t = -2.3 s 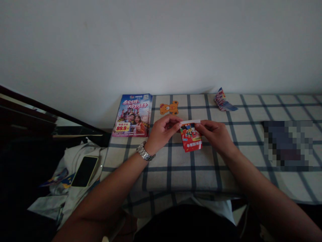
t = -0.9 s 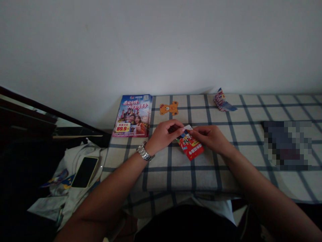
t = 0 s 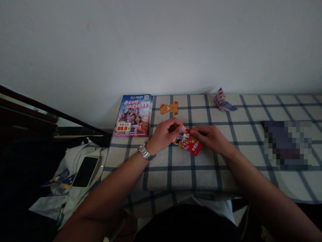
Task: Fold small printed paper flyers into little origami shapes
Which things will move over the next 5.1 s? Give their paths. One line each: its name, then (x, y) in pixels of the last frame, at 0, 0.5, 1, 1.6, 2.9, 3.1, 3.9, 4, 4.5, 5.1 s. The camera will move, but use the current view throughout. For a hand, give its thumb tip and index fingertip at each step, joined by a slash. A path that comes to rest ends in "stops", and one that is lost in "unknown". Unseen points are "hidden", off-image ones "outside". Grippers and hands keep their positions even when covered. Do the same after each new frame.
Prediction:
red and white folded flyer: (189, 143) (189, 143) (189, 141) (187, 137) (185, 136) (185, 137) (189, 143) (188, 143) (186, 141) (183, 136)
right hand: (190, 133)/(189, 138) (189, 134)/(187, 138) (190, 132)/(188, 136) (193, 131)/(193, 137) (195, 130)/(189, 132) (192, 132)/(188, 131) (188, 134)/(189, 136) (188, 134)/(189, 136) (190, 132)/(190, 134) (194, 128)/(193, 131)

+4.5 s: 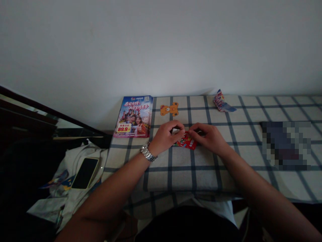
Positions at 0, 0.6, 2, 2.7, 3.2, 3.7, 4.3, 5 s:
red and white folded flyer: (186, 141) (183, 136) (185, 129) (187, 127) (186, 128) (187, 127) (187, 125) (186, 124)
left hand: (184, 131)/(184, 133) (181, 127)/(180, 129) (181, 129)/(186, 123) (185, 139)/(188, 127) (184, 138)/(188, 130) (186, 140)/(189, 133) (182, 130)/(182, 129) (180, 130)/(186, 129)
right hand: (190, 133)/(190, 135) (194, 129)/(193, 132) (196, 125)/(195, 126) (195, 125)/(192, 121) (194, 129)/(189, 124) (194, 127)/(189, 122) (192, 131)/(196, 130) (190, 132)/(190, 126)

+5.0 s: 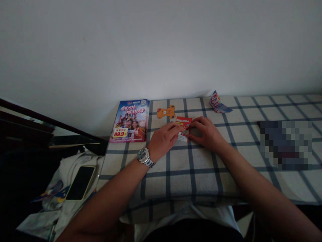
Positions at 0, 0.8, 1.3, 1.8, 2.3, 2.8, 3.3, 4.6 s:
left hand: (178, 133)/(183, 132) (170, 130)/(179, 125) (180, 138)/(181, 128) (179, 136)/(181, 129) (181, 137)/(183, 129) (184, 143)/(188, 137) stops
right hand: (188, 135)/(188, 128) (190, 133)/(187, 126) (191, 133)/(187, 126) (196, 132)/(188, 127) (194, 132)/(191, 131) (197, 128)/(195, 126) (194, 126)/(194, 125) (193, 134)/(188, 131)

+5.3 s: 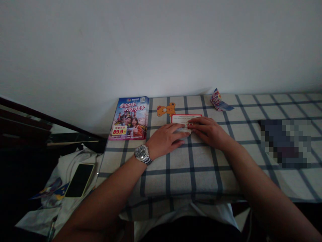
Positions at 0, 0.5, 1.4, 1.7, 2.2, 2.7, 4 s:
left hand: (183, 142)/(189, 135) (183, 141)/(189, 135) (177, 132)/(185, 129) (176, 131)/(184, 129) (175, 133)/(185, 133) (177, 139)/(189, 135) (179, 141)/(189, 137)

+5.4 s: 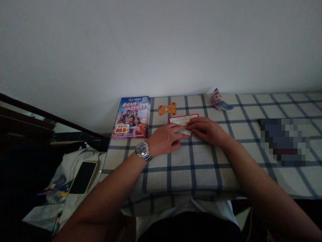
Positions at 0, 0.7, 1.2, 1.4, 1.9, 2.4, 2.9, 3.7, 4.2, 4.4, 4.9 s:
right hand: (193, 131)/(188, 132) (193, 131)/(188, 132) (192, 134)/(190, 132) (191, 134)/(191, 133) (191, 133)/(191, 132) (192, 133)/(192, 133) (192, 134)/(193, 134) (192, 134)/(193, 133) (193, 133)/(193, 134) (193, 133)/(193, 133) (196, 126)/(197, 127)

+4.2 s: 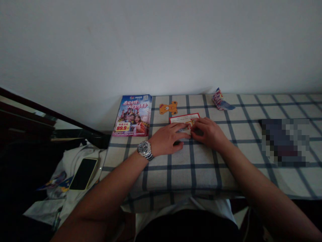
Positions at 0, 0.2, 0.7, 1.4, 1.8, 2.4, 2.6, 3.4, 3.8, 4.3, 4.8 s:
left hand: (182, 143)/(190, 138) (182, 143)/(190, 138) (183, 142)/(190, 138) (183, 143)/(190, 138) (183, 142)/(190, 138) (183, 143)/(191, 134) (183, 143)/(190, 134) (182, 129)/(184, 117) (179, 129)/(176, 123) (187, 143)/(191, 134) (190, 145)/(193, 134)
right hand: (193, 132)/(194, 133) (194, 132)/(194, 132) (197, 126)/(198, 126) (201, 119)/(202, 121) (200, 120)/(199, 118) (193, 128)/(191, 126) (193, 128)/(192, 126) (192, 129)/(188, 126) (192, 130)/(188, 126) (193, 127)/(189, 123) (194, 126)/(192, 124)

